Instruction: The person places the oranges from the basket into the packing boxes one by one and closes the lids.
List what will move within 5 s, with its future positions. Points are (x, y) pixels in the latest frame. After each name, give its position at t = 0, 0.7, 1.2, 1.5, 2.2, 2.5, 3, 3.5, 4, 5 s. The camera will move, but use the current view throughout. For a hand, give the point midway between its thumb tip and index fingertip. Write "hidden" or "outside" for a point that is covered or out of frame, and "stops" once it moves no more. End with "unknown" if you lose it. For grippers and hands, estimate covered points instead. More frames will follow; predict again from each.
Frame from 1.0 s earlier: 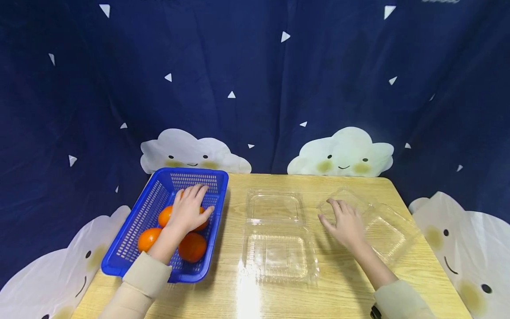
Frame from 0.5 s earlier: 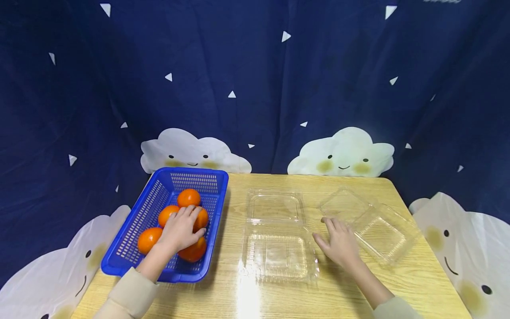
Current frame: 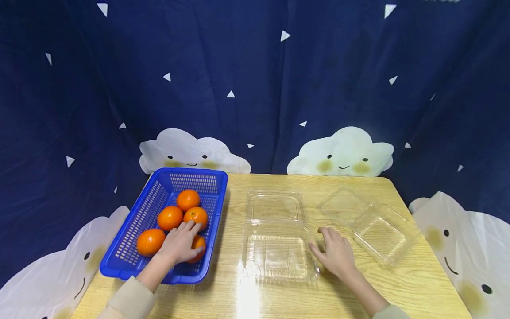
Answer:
orange: (194, 248) (195, 248) (196, 248) (196, 249) (194, 240) (194, 233) (204, 221) (221, 221) (238, 222) (273, 224)
left hand: (204, 234) (205, 241) (204, 243) (204, 243) (202, 237) (201, 227) (210, 219) (227, 220) (245, 221) (279, 223)
right hand: (316, 238) (313, 246) stops

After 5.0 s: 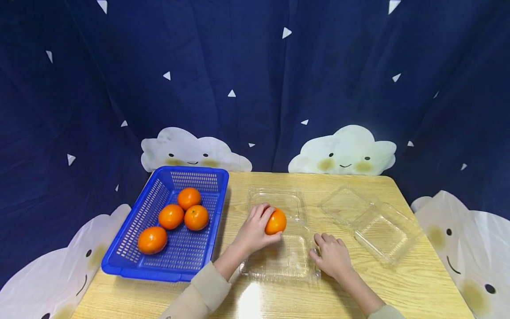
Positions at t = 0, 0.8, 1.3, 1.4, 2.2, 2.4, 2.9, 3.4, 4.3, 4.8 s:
orange: (274, 222) (292, 235) (298, 239) (298, 239) (299, 241) (299, 240) (298, 241) (290, 241) (291, 246) (291, 246)
left hand: (280, 221) (299, 236) (304, 241) (304, 241) (306, 242) (306, 242) (304, 242) (301, 239) (274, 220) (248, 214)

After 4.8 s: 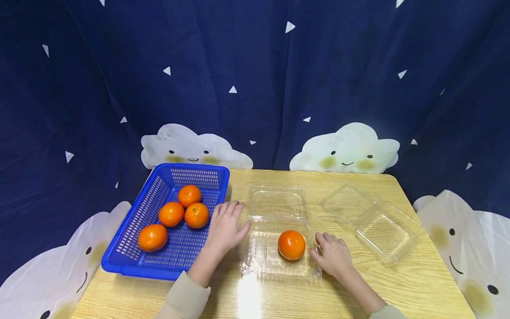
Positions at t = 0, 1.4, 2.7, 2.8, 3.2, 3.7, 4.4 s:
orange: (153, 237) (153, 237) (156, 234) (157, 234) (156, 234) (157, 230) (162, 220)
left hand: (249, 212) (160, 222) (160, 233) (160, 233) (160, 233) (159, 229) (165, 218)

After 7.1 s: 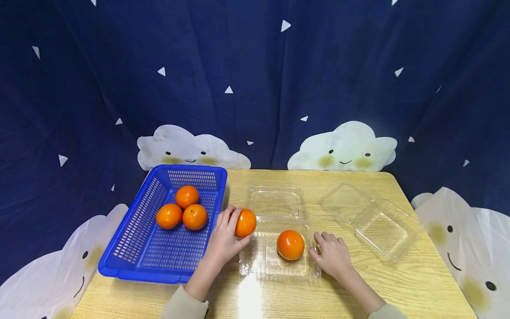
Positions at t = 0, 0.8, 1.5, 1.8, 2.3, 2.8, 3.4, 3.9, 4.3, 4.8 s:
orange: (244, 222) (260, 236) (268, 245) (271, 248) (277, 255) (279, 257) stops
left hand: (248, 223) (265, 236) (273, 244) (275, 248) (281, 254) (284, 256) (289, 257) (289, 255) (288, 254) (278, 240)

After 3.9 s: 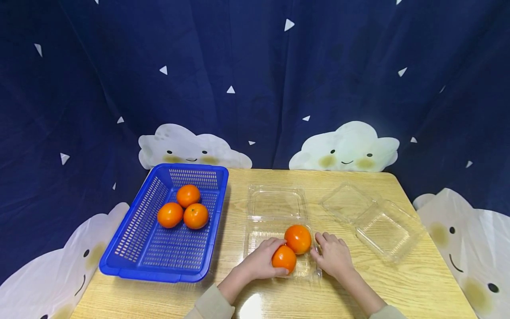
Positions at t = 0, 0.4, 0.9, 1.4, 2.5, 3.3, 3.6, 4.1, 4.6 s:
left hand: (290, 256) (289, 254) (279, 240) (259, 226) (214, 209) (204, 212) stops

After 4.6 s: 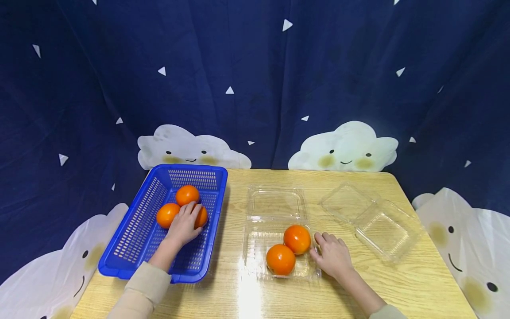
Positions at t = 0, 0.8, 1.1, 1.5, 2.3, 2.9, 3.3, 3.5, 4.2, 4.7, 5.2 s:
orange: (198, 217) (199, 218) (199, 217) (200, 213) (205, 202) (225, 207) (238, 215) (245, 218) (259, 229) (259, 234) (261, 237)
left hand: (204, 216) (203, 217) (204, 216) (205, 212) (209, 203) (229, 209) (243, 216) (249, 220) (263, 230) (264, 233) (266, 237)

